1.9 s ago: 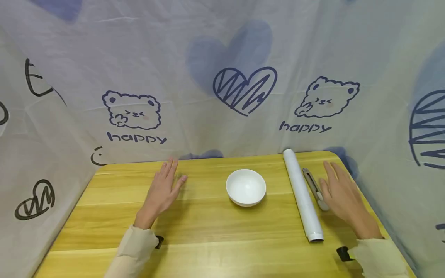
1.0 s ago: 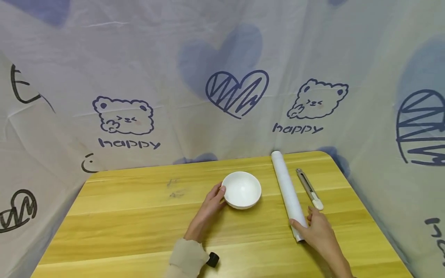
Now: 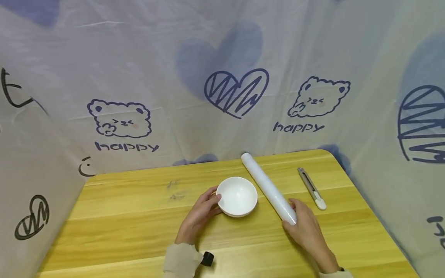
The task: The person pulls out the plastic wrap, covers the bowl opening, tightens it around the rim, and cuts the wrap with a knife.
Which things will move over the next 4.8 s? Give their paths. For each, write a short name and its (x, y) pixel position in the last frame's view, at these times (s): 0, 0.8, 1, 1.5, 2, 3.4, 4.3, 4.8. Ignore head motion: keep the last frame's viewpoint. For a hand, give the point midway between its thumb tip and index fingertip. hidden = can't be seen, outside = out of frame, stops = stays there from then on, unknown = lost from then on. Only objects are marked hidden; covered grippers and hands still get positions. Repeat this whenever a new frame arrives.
roll of plastic wrap: (269, 189) (244, 177) (240, 175) (233, 172) (230, 172) (231, 176) stops
left hand: (220, 187) (221, 186) (220, 184) (224, 178) (223, 171) (206, 175) stops
right hand: (282, 206) (269, 178) (265, 173) (258, 168) stops

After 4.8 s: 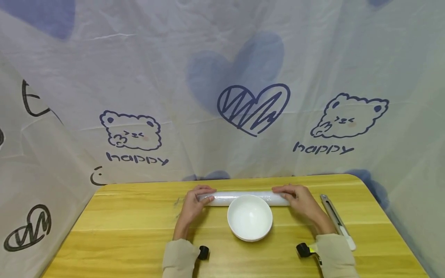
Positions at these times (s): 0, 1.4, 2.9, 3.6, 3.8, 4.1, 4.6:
left hand: (214, 191) (213, 192) (211, 187) (206, 179) (205, 177) (205, 177) (205, 168)
right hand: (272, 190) (275, 193) (274, 186) (278, 178) (279, 176) (278, 175) (279, 166)

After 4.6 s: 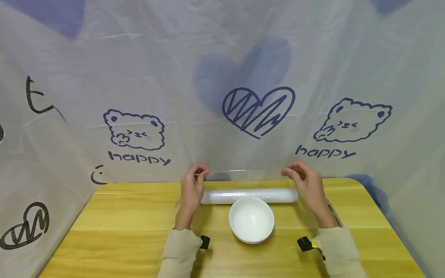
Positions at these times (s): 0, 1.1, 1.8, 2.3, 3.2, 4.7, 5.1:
left hand: (207, 169) (202, 152) (202, 150) (201, 149) (203, 223) (215, 235) (223, 227)
right hand: (282, 168) (285, 151) (290, 149) (293, 150) (304, 230) (284, 247) (276, 232)

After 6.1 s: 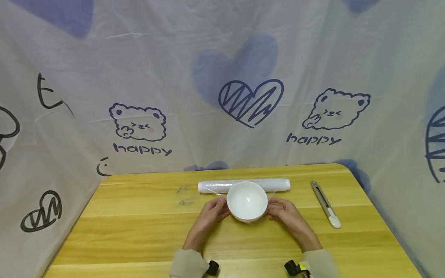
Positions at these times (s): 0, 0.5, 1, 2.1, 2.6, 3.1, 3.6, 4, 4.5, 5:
white bowl: (247, 202) (247, 202) (246, 201) (246, 201) (242, 202) (233, 200) stops
roll of plastic wrap: (244, 182) (244, 182) (244, 182) (246, 182) (258, 192) (258, 205) (256, 205) (255, 205) (256, 205) (262, 198)
left hand: (226, 196) (229, 198) (228, 196) (237, 208) (233, 203) (223, 199) (221, 197) (224, 199) stops
right hand: (263, 202) (259, 197) (260, 198) (259, 178) (264, 191) (262, 204) (255, 193) (255, 196) (254, 197) (259, 191)

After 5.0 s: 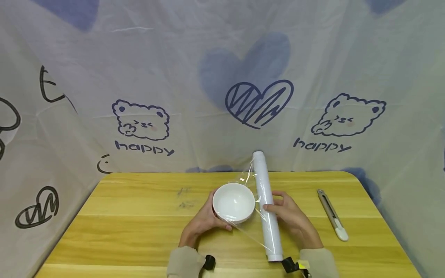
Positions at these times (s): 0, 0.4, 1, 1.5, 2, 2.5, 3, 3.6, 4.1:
roll of plastic wrap: (266, 204) (271, 203) (273, 204) (274, 209) (276, 211) (276, 211) (276, 212) stops
right hand: (262, 197) (265, 192) (269, 191) (270, 197) (270, 200) (269, 194) stops

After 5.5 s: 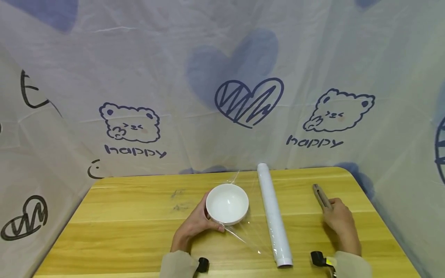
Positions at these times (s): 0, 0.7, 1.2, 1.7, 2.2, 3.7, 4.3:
gray and white utility knife: (327, 206) (322, 200) (319, 198) (322, 200) (314, 196) (265, 176) (263, 175)
left hand: (220, 204) (220, 204) (220, 204) (220, 204) (212, 190) (249, 175) (250, 172)
right hand: (321, 199) (313, 195) (310, 195) (314, 198) (304, 193) (261, 177) (260, 177)

